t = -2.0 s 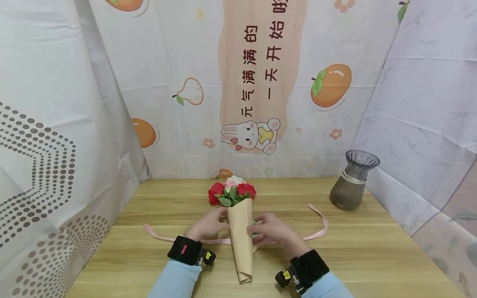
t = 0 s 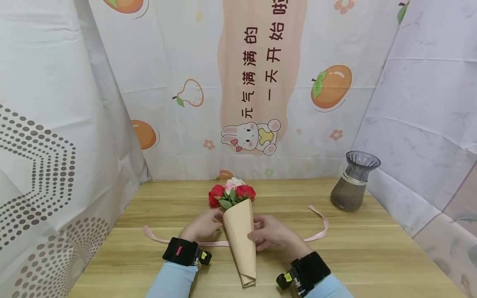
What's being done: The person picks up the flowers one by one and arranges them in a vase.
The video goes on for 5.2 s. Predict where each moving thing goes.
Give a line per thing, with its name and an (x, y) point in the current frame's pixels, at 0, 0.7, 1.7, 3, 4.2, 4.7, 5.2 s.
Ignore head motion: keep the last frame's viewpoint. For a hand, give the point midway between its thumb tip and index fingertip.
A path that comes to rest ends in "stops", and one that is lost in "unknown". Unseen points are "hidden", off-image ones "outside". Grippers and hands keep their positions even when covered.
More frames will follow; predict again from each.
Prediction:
tan and green wrapping paper: (241, 240) (241, 240) (237, 238) (232, 238) (246, 240) (252, 246) (254, 247)
left hand: (227, 223) (226, 217) (226, 208) (196, 228) (233, 212) (245, 219) (248, 221)
right hand: (254, 230) (253, 230) (253, 228) (257, 227) (255, 209) (251, 214) (253, 215)

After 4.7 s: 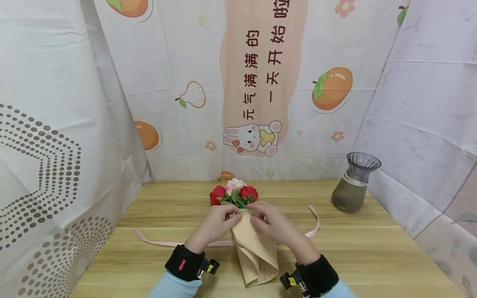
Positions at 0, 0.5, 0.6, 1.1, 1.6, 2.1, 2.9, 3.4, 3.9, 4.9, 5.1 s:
tan and green wrapping paper: (253, 246) (255, 247) (255, 247) (254, 245) (255, 245) (260, 244) (268, 247) stops
left hand: (246, 219) (249, 221) (249, 220) (246, 216) (247, 217) (249, 219) (250, 220) (250, 220) (250, 219) (244, 209) (245, 210)
right hand: (252, 214) (254, 215) (254, 215) (259, 213) (274, 206) (297, 209) (320, 231) (321, 245) (321, 241) (300, 217) (290, 217)

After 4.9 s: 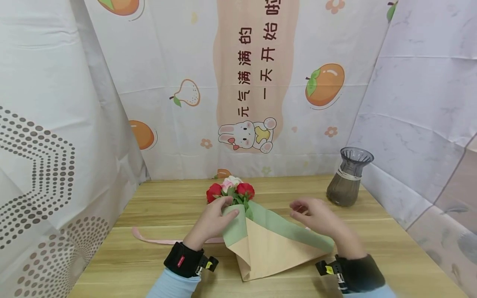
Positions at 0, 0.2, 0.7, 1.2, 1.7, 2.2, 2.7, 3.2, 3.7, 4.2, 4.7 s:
tan and green wrapping paper: (265, 244) (265, 244) (264, 244) (264, 245) (256, 245) (249, 246) (245, 247) stops
left hand: (240, 205) (241, 207) (241, 210) (239, 210) (223, 214) (208, 224) (197, 234) (191, 246) (190, 246) (190, 236) (194, 217)
right hand: (295, 212) (285, 212) (277, 213) (277, 214) (269, 217) (258, 223) (248, 229) (241, 236) (238, 239) (242, 234) (260, 217)

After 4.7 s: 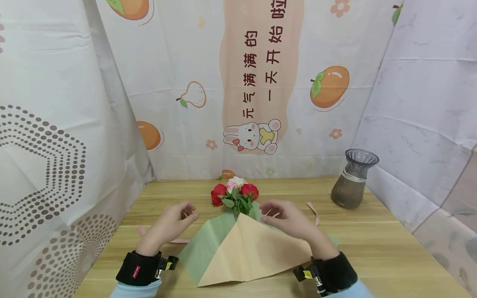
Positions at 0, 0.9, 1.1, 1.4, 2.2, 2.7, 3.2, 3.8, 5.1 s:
left hand: (200, 216) (222, 221) (226, 225) (229, 231) (228, 244) (226, 252) stops
right hand: (264, 216) (280, 215) (281, 218) (282, 224) (283, 239) (284, 244) (284, 243) (286, 237) (291, 240)

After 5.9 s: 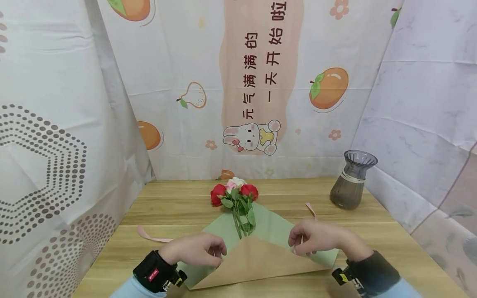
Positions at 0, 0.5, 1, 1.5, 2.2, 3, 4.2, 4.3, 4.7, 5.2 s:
tan and green wrapping paper: (253, 252) (254, 258) (253, 263) (254, 263) (250, 259) (241, 249) (223, 245) stops
bunch of red, pink and white roses: (237, 204) (237, 204) (237, 204) (237, 204) (238, 202) (236, 197) (227, 198) stops
pink ribbon: (164, 240) (164, 240) (164, 240) (164, 240) (172, 236) (171, 221) (155, 217) stops
left hand: (226, 262) (228, 267) (229, 275) (229, 275) (228, 265) (219, 248) (200, 244) (199, 244) (199, 243) (204, 219)
right hand: (298, 253) (294, 257) (288, 265) (287, 269) (284, 264) (271, 249) unknown

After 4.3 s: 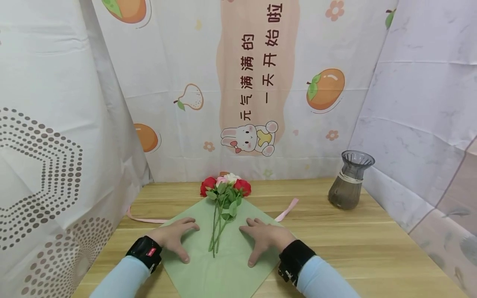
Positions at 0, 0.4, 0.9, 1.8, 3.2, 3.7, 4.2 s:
left hand: (197, 247) (197, 246) (202, 221) (228, 199) (273, 209) (282, 212) (292, 213)
right hand: (248, 248) (248, 247) (250, 225) (300, 186) (359, 183) stops

